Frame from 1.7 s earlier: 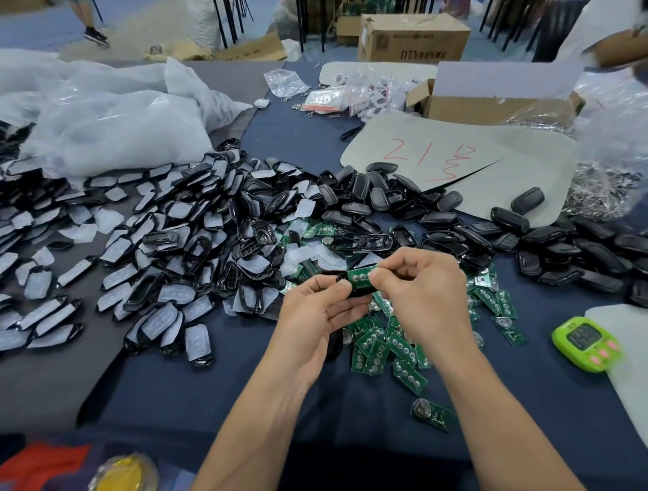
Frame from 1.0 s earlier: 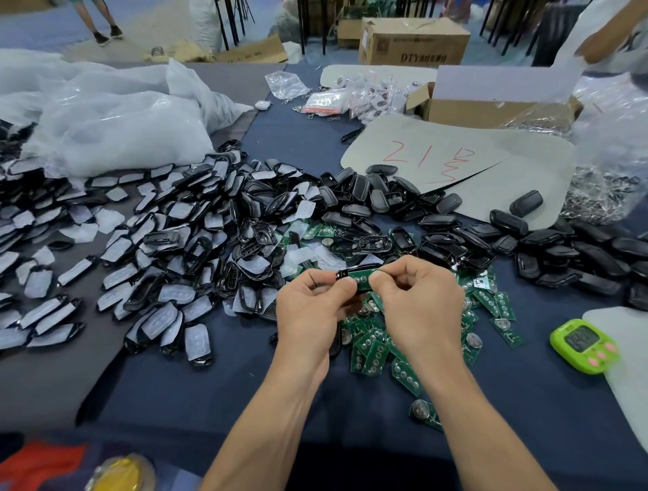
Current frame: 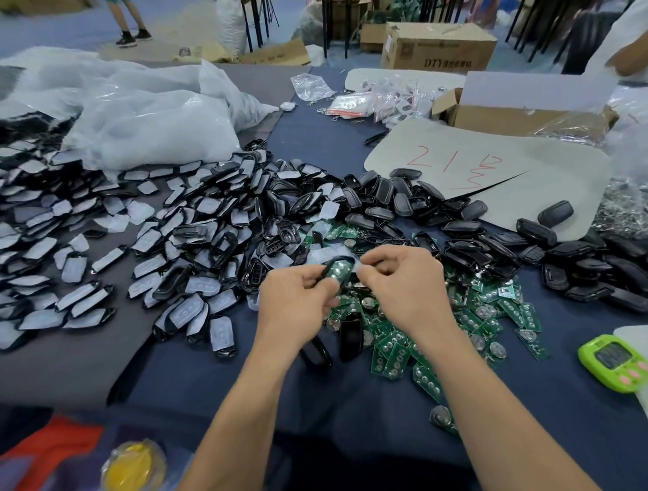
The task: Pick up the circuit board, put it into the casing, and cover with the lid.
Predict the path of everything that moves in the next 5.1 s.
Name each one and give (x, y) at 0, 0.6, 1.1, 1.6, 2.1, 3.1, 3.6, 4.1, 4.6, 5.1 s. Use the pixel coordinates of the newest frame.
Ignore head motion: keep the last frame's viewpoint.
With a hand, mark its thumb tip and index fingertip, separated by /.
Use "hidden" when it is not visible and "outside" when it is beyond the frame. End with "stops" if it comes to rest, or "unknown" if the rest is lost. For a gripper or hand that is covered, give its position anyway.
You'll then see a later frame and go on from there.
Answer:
green circuit board: (339, 271) (181, 271) (194, 265) (198, 261) (244, 258) (321, 269) (326, 281) (355, 285) (361, 283) hidden
black key fob casing: (336, 269) (188, 276) (198, 268) (203, 266) (247, 263) (321, 269) (325, 282) (355, 288) (360, 283) (362, 296)
black key fob lid: hidden hidden hidden hidden (301, 228) (360, 271) (360, 288) (378, 286) (373, 284) (369, 295)
left hand: (331, 283)/(341, 276) (189, 277)/(191, 274) (198, 268)/(202, 266) (205, 266)/(205, 264) (248, 265)/(252, 261) (349, 280)/(331, 289) (320, 249)/(342, 276) (362, 279)/(358, 282) (366, 295)/(375, 279) (364, 320)/(379, 277)
right hand: (358, 269)/(358, 267) (251, 253)/(233, 232) (267, 235)/(258, 238) (271, 260)/(263, 252) (302, 235)/(293, 233) (370, 285)/(365, 247) (351, 300)/(360, 281) (378, 300)/(378, 272) (366, 310)/(373, 278) (370, 315)/(364, 284)

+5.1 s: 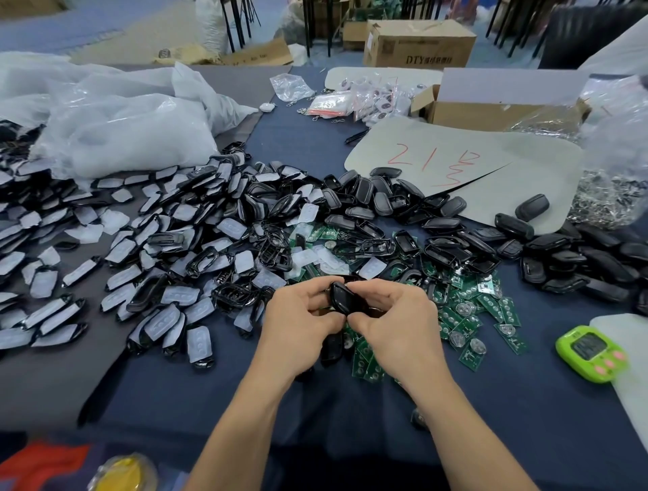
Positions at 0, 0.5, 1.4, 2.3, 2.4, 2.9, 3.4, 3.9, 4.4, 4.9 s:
black key fob casing: (341, 300) (339, 302) (354, 280) (358, 309) (404, 270) hidden hidden hidden hidden hidden
black key fob lid: (348, 299) (341, 299) (356, 277) (359, 307) (405, 268) hidden hidden hidden hidden hidden
green circuit board: hidden hidden hidden hidden hidden hidden hidden (387, 303) (394, 283) (389, 263)
left hand: (344, 324)/(357, 280) (326, 290)/(336, 286) (359, 273)/(369, 293) (355, 273)/(371, 291) (345, 269)/(358, 269) (367, 305)/(348, 265) (297, 262)/(296, 240) (337, 252)/(348, 234) (330, 224)/(349, 205) (334, 225)/(339, 226)
right hand: (351, 319)/(343, 288) (349, 301)/(339, 285) (355, 291)/(351, 291) (358, 321)/(355, 327) (396, 281)/(391, 280) (387, 305)/(393, 266) (414, 282)/(410, 257) (382, 309)/(385, 296) (387, 287)/(394, 288) (370, 278)/(377, 264)

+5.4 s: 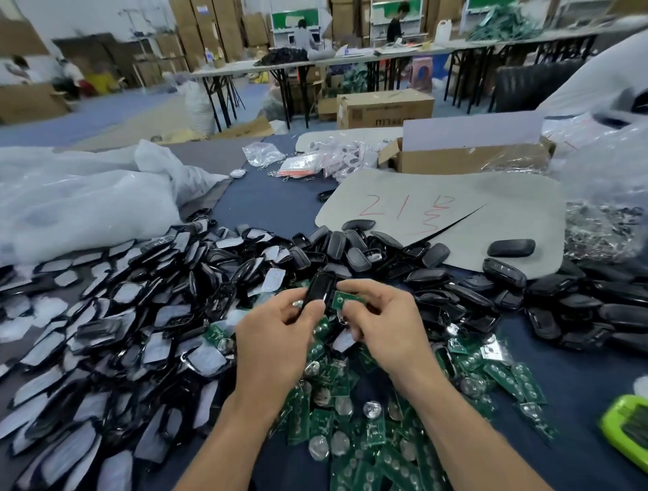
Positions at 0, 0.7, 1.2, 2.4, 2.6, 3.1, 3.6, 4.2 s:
green circuit board: (346, 301) (338, 306) (338, 308) (336, 312) (335, 313) (331, 321) (337, 324) (338, 316)
black key fob casing: (319, 291) (327, 302) (331, 304) (330, 306) (330, 307) (326, 316) (335, 317) (333, 311)
left hand: (321, 299)/(321, 280) (327, 311)/(335, 288) (330, 317)/(338, 296) (332, 318)/(338, 301) (333, 321)/(340, 310) (330, 327)/(341, 313) (329, 331)/(333, 322) (336, 320)/(341, 311)
right hand: (345, 303)/(337, 289) (341, 306)/(342, 299) (341, 305)/(343, 298) (339, 307)/(339, 306) (337, 308)/(340, 304) (336, 317)/(336, 317) (341, 319)/(342, 316) (339, 312)/(344, 312)

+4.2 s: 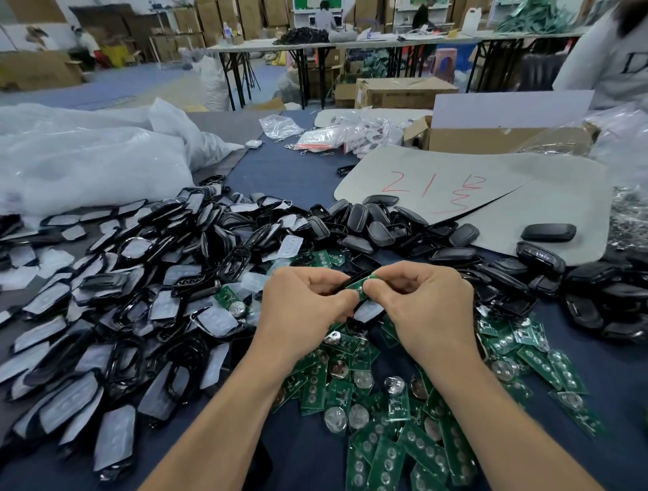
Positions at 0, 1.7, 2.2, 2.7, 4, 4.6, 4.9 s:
green circuit board: (360, 286) hidden hidden (275, 251) (297, 257) stops
black key fob casing: (355, 280) hidden hidden (273, 251) (297, 255) stops
black key fob lid: hidden hidden hidden (322, 234) (349, 250) (337, 249) (341, 251)

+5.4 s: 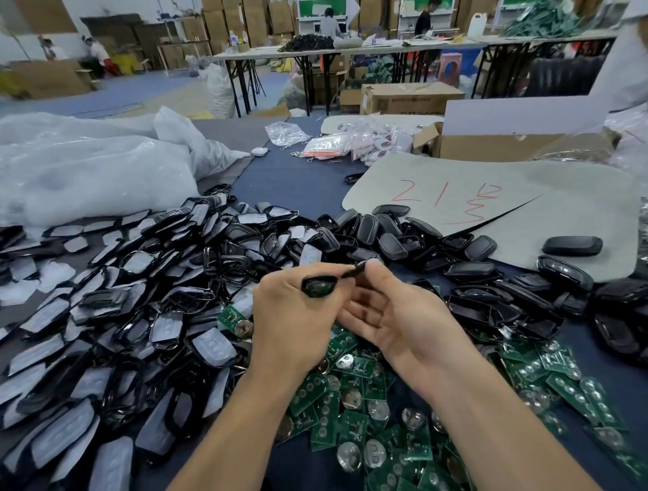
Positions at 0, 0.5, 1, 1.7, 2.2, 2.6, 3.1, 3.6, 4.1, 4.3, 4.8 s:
green circuit board: (319, 288) (323, 290) (327, 281) (339, 278) hidden hidden hidden hidden hidden hidden hidden
black key fob casing: (319, 285) (320, 281) (327, 281) (337, 280) (354, 296) (357, 300) (357, 293) (352, 281) (335, 289) (340, 282) (340, 278)
black key fob lid: (354, 269) (383, 267) (357, 275) (350, 285) (360, 295) (360, 299) (359, 292) (355, 280) (337, 288) (342, 281) (341, 276)
left hand: (351, 278)/(355, 260) (334, 268)/(344, 258) (331, 279)/(339, 256) (344, 290)/(342, 268) (357, 315)/(356, 270) (345, 280)/(354, 271) (350, 284)/(352, 267) (354, 270)/(357, 249) (323, 254)/(350, 265) (316, 244)/(358, 257) (361, 276)/(360, 256)
right hand: (367, 265)/(342, 277) (382, 267)/(366, 263) (349, 287)/(344, 267) (342, 310)/(340, 289) (352, 316)/(348, 269) (356, 313)/(331, 271) (362, 297)/(353, 280) (357, 290)/(344, 271) (334, 295)/(327, 287) (342, 288)/(333, 283) (342, 303)/(334, 294)

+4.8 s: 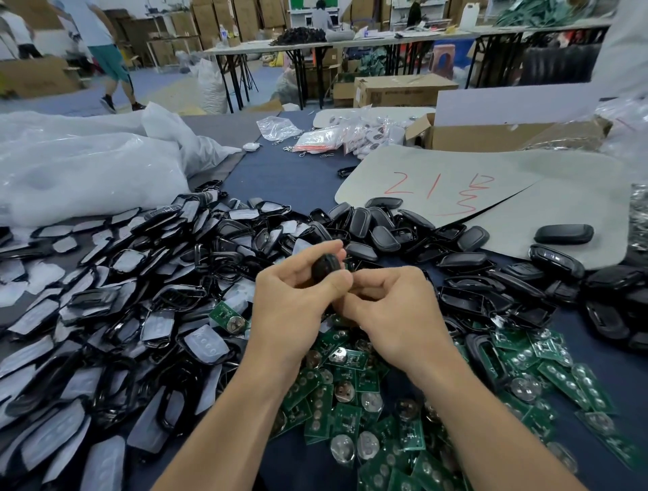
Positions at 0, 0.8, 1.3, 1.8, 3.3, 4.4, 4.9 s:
black key fob casing: (327, 271) (347, 285) (589, 237) stops
black key fob lid: (327, 269) (347, 283) (589, 236) stops
black key fob casing: hidden hidden hidden hidden (326, 257) (312, 251) (319, 264)
green circuit board: hidden hidden hidden hidden hidden (344, 274) (355, 260)
left hand: (350, 270)/(348, 249) (345, 291)/(353, 278) (316, 264)/(314, 243) (310, 273)/(322, 258) (323, 263)/(339, 238) (298, 269)/(294, 250) (297, 273)/(311, 256)
right hand: (332, 297)/(323, 288) (354, 293)/(352, 281) (393, 258)/(386, 226) (363, 261)/(359, 234) (361, 277)/(329, 261) (354, 265)/(343, 276) (377, 248)/(364, 260)

